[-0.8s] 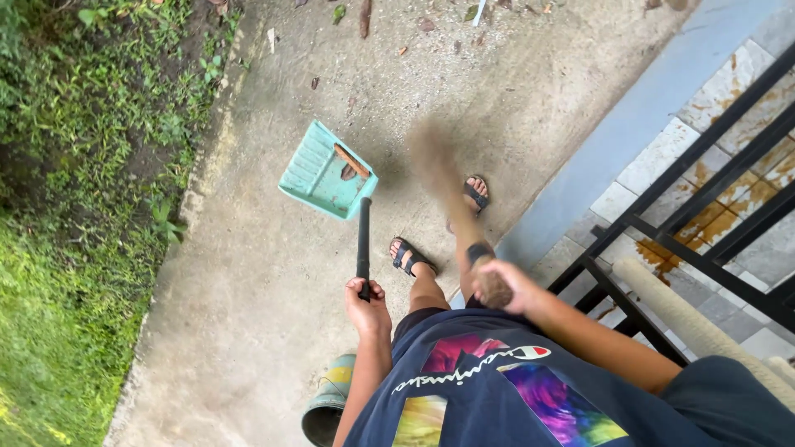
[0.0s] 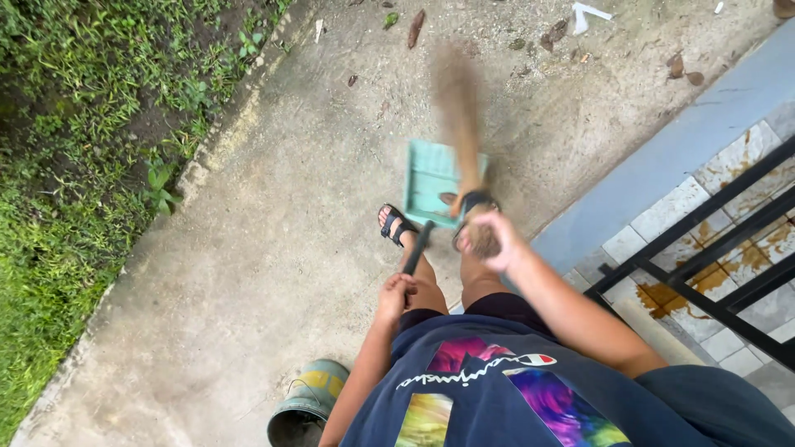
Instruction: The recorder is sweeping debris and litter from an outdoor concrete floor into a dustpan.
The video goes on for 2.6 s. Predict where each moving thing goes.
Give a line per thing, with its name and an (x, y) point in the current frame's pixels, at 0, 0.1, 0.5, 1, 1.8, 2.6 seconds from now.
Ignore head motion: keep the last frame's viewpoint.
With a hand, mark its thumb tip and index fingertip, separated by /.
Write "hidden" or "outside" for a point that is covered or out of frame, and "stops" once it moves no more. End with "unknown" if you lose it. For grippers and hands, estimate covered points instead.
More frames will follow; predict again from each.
teal dustpan with black handle: (441, 190) (456, 193) (423, 209) (355, 196) (259, 174) (252, 41)
brown stick broom: (465, 143) (408, 183) (413, 142) (299, 176) (240, 122) outside
left hand: (407, 282)/(412, 281) (408, 284)/(415, 282) (385, 299)/(395, 298) (344, 294)/(348, 295) (285, 256)/(286, 258) (262, 130)/(266, 132)
right hand: (475, 218)/(467, 222) (438, 243)/(428, 250) (446, 167)/(443, 177) (323, 219)/(323, 226) (270, 160)/(268, 166) (326, 2)/(319, 20)

